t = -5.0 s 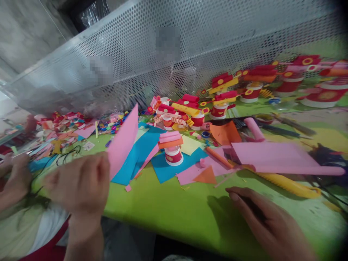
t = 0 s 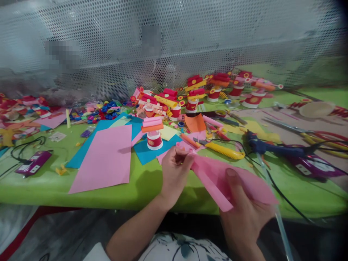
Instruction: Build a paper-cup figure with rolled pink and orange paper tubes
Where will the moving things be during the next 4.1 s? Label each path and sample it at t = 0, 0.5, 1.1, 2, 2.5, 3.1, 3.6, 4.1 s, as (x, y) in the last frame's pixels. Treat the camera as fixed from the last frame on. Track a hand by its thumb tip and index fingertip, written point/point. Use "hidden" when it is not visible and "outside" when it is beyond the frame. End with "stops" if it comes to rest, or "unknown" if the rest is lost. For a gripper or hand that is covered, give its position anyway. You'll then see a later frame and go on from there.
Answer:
notched pink paper with curled edge: (224, 178) (222, 167) (199, 167) (142, 181) (136, 188) (121, 193) (141, 181) (184, 144)
left hand: (193, 152)/(189, 157) (207, 163)/(187, 150) (165, 157)/(163, 160) (124, 205)/(130, 205) (137, 230)/(137, 235) (146, 217)/(145, 205) (163, 192)/(161, 194) (199, 163)/(189, 157)
right hand: (225, 171)/(229, 173) (229, 171)/(234, 168) (220, 172)/(222, 173) (163, 189)/(160, 185) (160, 192)/(160, 190) (159, 207)/(157, 209) (167, 198)/(167, 203) (204, 178)/(201, 183)

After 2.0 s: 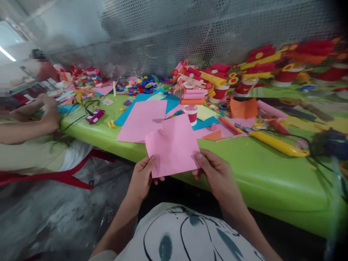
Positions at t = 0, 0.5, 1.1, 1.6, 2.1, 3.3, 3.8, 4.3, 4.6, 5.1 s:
notched pink paper with curled edge: (173, 146) (168, 150) (157, 148) (174, 145) (231, 122) (221, 124) (221, 125) (222, 125) stops
left hand: (158, 156)/(160, 161) (165, 176)/(163, 182) (174, 170)/(172, 165) (193, 158)/(189, 161) (242, 142)/(228, 137) (236, 145)/(224, 143) (237, 144)/(225, 143) (236, 144)/(225, 145) (237, 144)/(226, 142) (236, 145)/(223, 146)
right hand: (195, 154)/(190, 153) (191, 156)/(189, 157) (189, 164)/(186, 167) (198, 160)/(196, 166) (243, 155)/(237, 161) unknown

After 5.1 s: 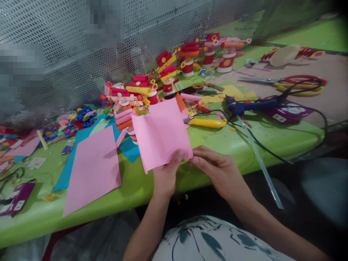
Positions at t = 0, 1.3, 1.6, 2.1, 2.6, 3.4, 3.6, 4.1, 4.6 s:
notched pink paper with curled edge: (162, 135) (164, 137) (162, 137) (163, 136) (164, 138) (166, 138) (160, 138) (163, 139) (165, 142)
left hand: (180, 149)/(174, 151) (190, 156)/(181, 146) (189, 153)/(180, 145) (191, 155)/(180, 146) (191, 155)/(182, 146) (192, 155)/(186, 146) (189, 152)/(188, 153) (191, 154)/(185, 148) (193, 156)/(185, 146)
right hand: (189, 159)/(186, 155) (194, 154)/(198, 157) (196, 153)/(201, 159) (195, 155)/(197, 156) (196, 153)/(196, 157) (197, 153)/(204, 159) (199, 154)/(201, 158) (196, 155)/(196, 156) (195, 155)/(199, 158)

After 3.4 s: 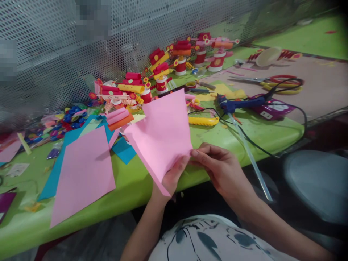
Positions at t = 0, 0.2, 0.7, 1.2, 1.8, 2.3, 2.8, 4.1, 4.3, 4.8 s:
notched pink paper with curled edge: (160, 138) (155, 137) (157, 139) (159, 141) (153, 139) (153, 141) (156, 140) (153, 140) (149, 139) (154, 138)
left hand: (187, 154)/(181, 145) (184, 150)/(183, 152) (186, 153)/(180, 147) (188, 155)/(180, 145) (181, 150)/(177, 151) (182, 152)/(174, 147) (183, 152)/(176, 146) (181, 152)/(176, 153) (177, 149)/(178, 156) (180, 149)/(175, 152)
right hand: (192, 152)/(199, 157) (194, 152)/(196, 156) (191, 154)/(191, 154) (190, 153)/(194, 157) (195, 150)/(190, 154) (191, 154)/(189, 154) (188, 152)/(190, 155) (187, 154)/(195, 157) (189, 153)/(192, 154) (187, 155)/(185, 151)

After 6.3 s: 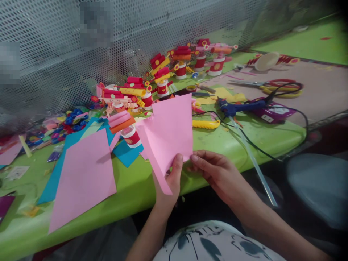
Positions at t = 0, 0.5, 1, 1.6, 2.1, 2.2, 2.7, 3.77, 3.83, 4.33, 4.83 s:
notched pink paper with curled edge: (167, 137) (166, 136) (166, 138) (161, 136) (166, 138) (168, 138) (171, 137) (169, 138) (169, 138) (150, 143) (149, 143)
left hand: (179, 153)/(179, 159) (179, 152)/(171, 145) (181, 153)/(173, 146) (179, 152)/(177, 159) (181, 154)/(177, 154) (181, 154)/(177, 156) (179, 154)/(176, 156) (183, 154)/(176, 150) (185, 155)/(179, 153) (180, 154)/(177, 160) (178, 156)/(171, 158)
right hand: (191, 157)/(191, 159) (191, 157)/(193, 158) (191, 158)/(197, 161) (198, 154)/(195, 156) (190, 159)/(193, 160) (189, 160)/(192, 160) (192, 161)/(192, 160) (192, 159)/(199, 164) (192, 161)/(200, 164) (213, 155)/(207, 154) (253, 227)/(251, 225)

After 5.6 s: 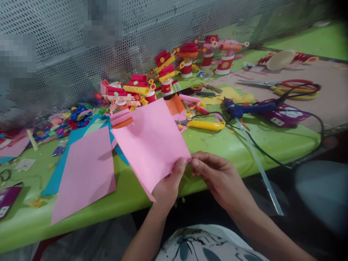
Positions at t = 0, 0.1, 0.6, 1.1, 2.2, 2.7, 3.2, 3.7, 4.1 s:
notched pink paper with curled edge: (152, 144) (151, 145) (154, 146) (153, 144) (162, 139) (160, 141) (158, 140) (161, 138) (163, 137)
left hand: (182, 157)/(178, 160) (183, 157)/(177, 157) (185, 159)/(176, 153) (183, 157)/(173, 152) (184, 157)/(177, 151) (183, 157)/(177, 152) (181, 154)/(176, 152) (180, 156)/(171, 149) (182, 156)/(172, 148)
right hand: (191, 161)/(191, 158) (191, 160)/(191, 158) (191, 161)/(192, 160) (192, 162)/(192, 158) (193, 159)/(197, 161) (194, 158)/(199, 161) (197, 155)/(194, 156) (192, 159)/(194, 159) (193, 159)/(196, 161)

